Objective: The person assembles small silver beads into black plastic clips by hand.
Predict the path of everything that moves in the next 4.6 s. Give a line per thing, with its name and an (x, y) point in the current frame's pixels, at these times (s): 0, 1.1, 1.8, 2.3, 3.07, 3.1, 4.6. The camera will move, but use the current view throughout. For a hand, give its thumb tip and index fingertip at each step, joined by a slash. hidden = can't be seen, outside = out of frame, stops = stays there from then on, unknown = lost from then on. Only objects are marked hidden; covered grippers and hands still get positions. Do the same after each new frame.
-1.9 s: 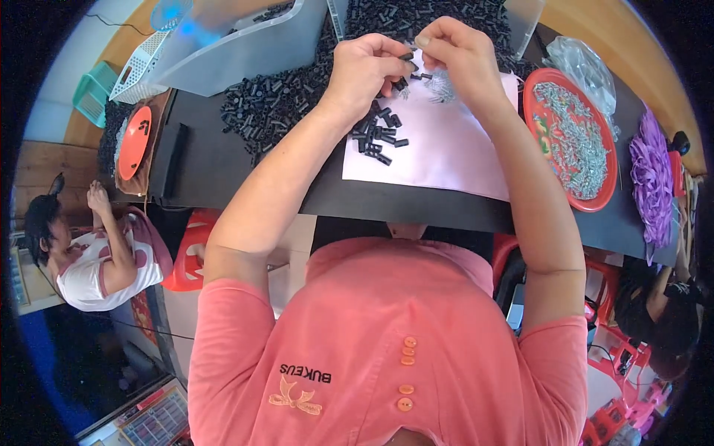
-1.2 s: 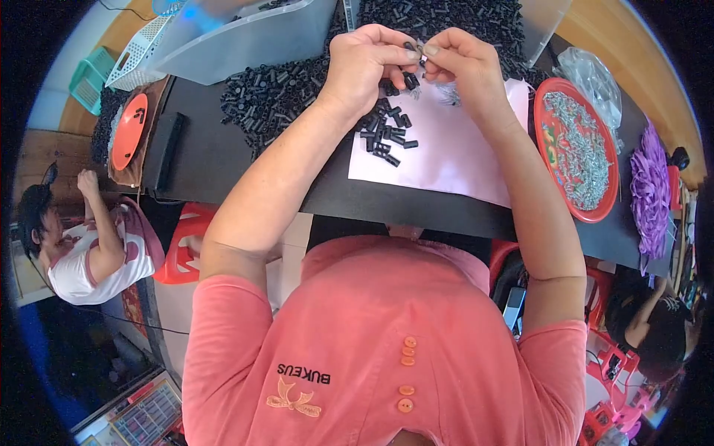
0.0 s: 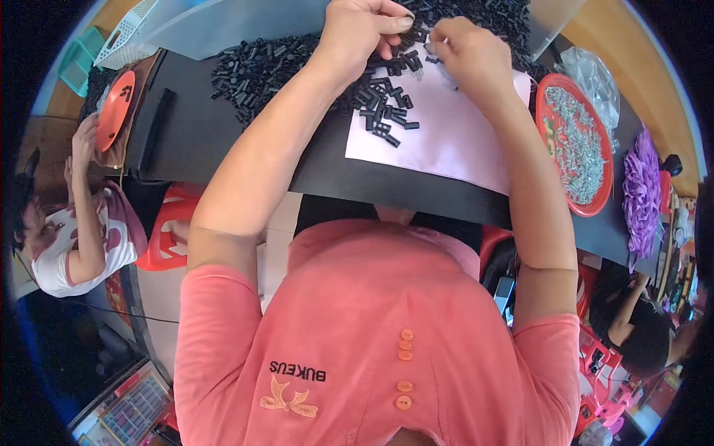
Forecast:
small black plastic clip piece: (409, 17) (420, 33) (418, 36) (428, 36) hidden hidden hidden
left hand: (405, 21)/(405, 20) (420, 34)/(420, 35) (420, 40)/(419, 40) (421, 39)/(422, 39) outside outside (426, 0)/outside
right hand: (435, 45)/(438, 40) (429, 27)/(426, 22) (428, 34)/(426, 31) (406, 48)/(431, 32) (469, 3)/outside outside (452, 41)/(444, 33)

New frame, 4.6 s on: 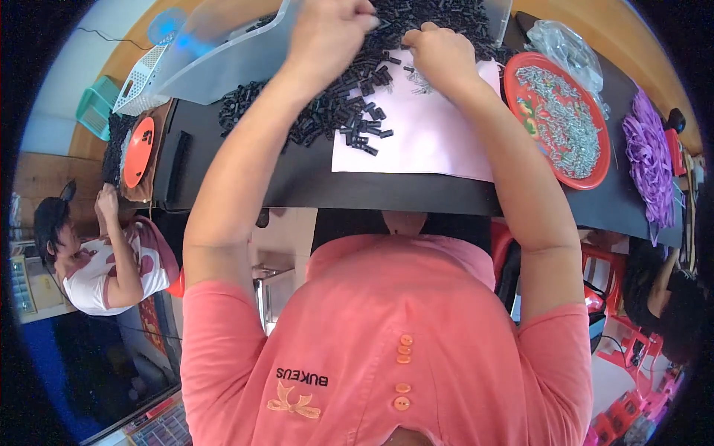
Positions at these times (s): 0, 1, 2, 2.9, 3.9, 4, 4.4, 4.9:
small black plastic clip piece: hidden (379, 52) (375, 49) (370, 52) (382, 62) (383, 62) (385, 65) (376, 54)
left hand: (371, 20)/(369, 16) (378, 56)/(377, 53) (365, 50)/(374, 46) (369, 55)/(370, 53) (383, 69)/(381, 65) (385, 70)/(381, 65) (387, 72)/(386, 65) (373, 58)/(374, 54)
right hand: (417, 49)/(410, 44) (409, 51)/(408, 47) (402, 83)/(395, 81) (406, 74)/(401, 73) (389, 58)/(391, 57) (389, 60)/(389, 57) (387, 62)/(383, 54) (417, 64)/(416, 61)

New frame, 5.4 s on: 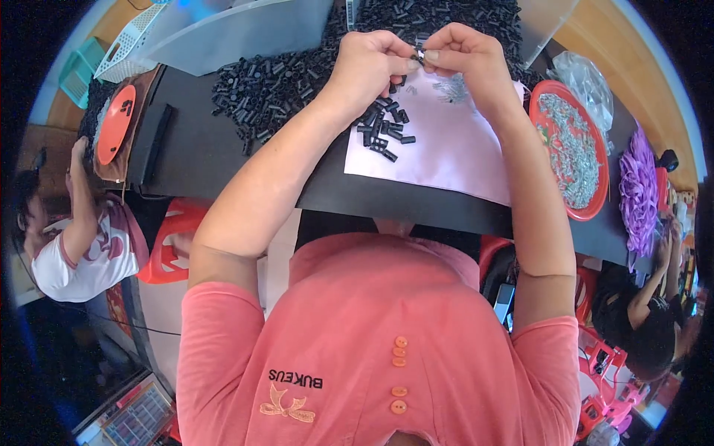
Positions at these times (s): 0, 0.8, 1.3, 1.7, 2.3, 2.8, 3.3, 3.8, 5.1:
small black plastic clip piece: (415, 58) (415, 60) (414, 52) (419, 58) (412, 45) (422, 54) (430, 52) hidden hidden
small black plastic clip piece: (422, 56) (419, 60) (417, 50) (424, 62) (414, 42) (425, 58) hidden hidden hidden
left hand: (414, 66)/(414, 60) (416, 66)/(414, 64) (416, 58)/(414, 56) (416, 62)/(415, 60) (408, 50)/(408, 50) (414, 54)/(415, 56) (423, 51)/(425, 58) outside (399, 38)/(393, 39)
right hand: (429, 55)/(428, 51) (421, 57)/(421, 48) (422, 47)/(417, 44) (424, 49)/(427, 51) (422, 48)/(419, 35) (407, 59)/(427, 53) (407, 66)/(439, 56) (469, 2)/(475, 2) (424, 82)/(414, 76)

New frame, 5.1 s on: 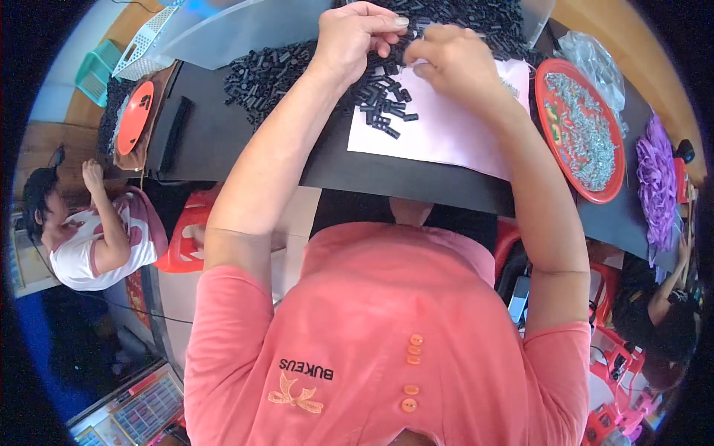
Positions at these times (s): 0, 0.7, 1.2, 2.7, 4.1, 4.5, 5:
small black plastic clip piece: hidden (403, 22) (401, 25) (416, 40) (393, 15) (387, 9) (393, 16)
left hand: (398, 23)/(392, 24) (396, 22)/(398, 19) (396, 22)/(395, 24) (410, 33)/(416, 34) (391, 21)/(391, 20) (385, 15)/(388, 14) (391, 20)/(392, 20)
right hand: (427, 64)/(417, 59) (425, 68)/(419, 65) (423, 64)/(423, 62) (429, 42)/(431, 40) (447, 35)/(437, 27) (444, 32)/(431, 27) (434, 44)/(428, 34)

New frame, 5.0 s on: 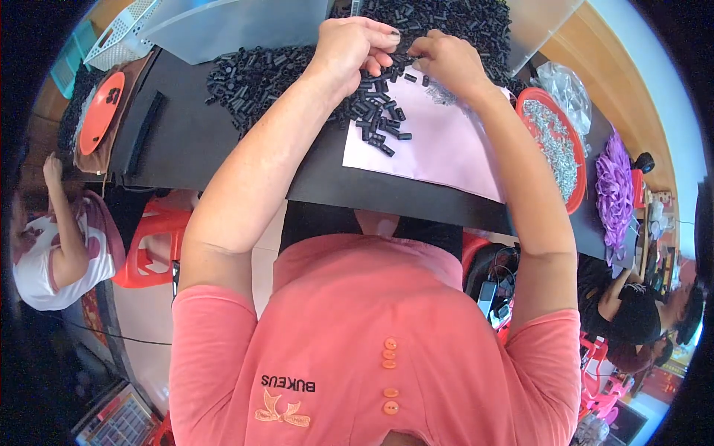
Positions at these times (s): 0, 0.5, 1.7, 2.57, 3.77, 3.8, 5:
small black plastic clip piece: (395, 33) (408, 48) (417, 55) (420, 60) (412, 57) (412, 57) hidden
left hand: (394, 37)/(393, 37) (407, 53)/(406, 51) (416, 58)/(416, 58) (418, 57)/(418, 56) (409, 61)/(408, 58) (409, 60)/(407, 58) outside
right hand: (422, 63)/(417, 53) (422, 52)/(421, 43) (422, 54)/(418, 50) (431, 53)/(426, 46) (419, 62)/(418, 50) (418, 64)/(417, 50) (474, 36)/(489, 26)

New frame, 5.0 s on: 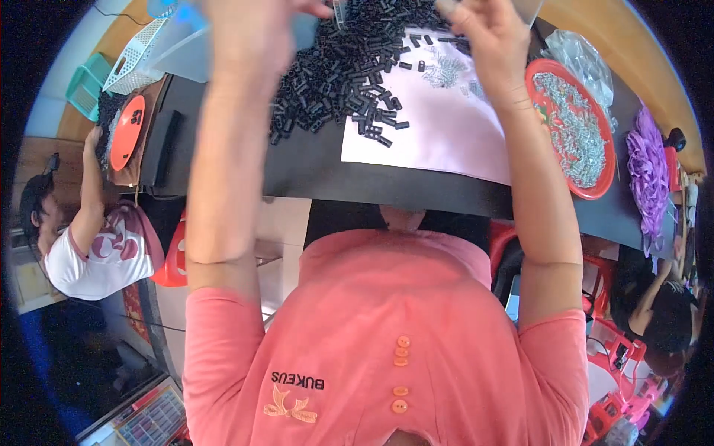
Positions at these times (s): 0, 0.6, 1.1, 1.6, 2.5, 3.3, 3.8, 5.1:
small black plastic clip piece: hidden hidden (407, 40) (403, 43) (401, 52) (357, 15) (356, 16) (369, 22)
left hand: outside (410, 60)/(404, 52) (407, 48)/(402, 44) (398, 48)/(401, 43) (405, 57)/(403, 50) (355, 18)/(356, 15) (354, 22)/(353, 20) (367, 27)/(367, 25)
right hand: (445, 7)/outside (445, 38)/(440, 32) (423, 45)/(424, 42) (430, 47)/(429, 41) (405, 44)/(400, 35) (419, 39)/(413, 32) (418, 49)/(406, 39) (407, 39)/(407, 39)

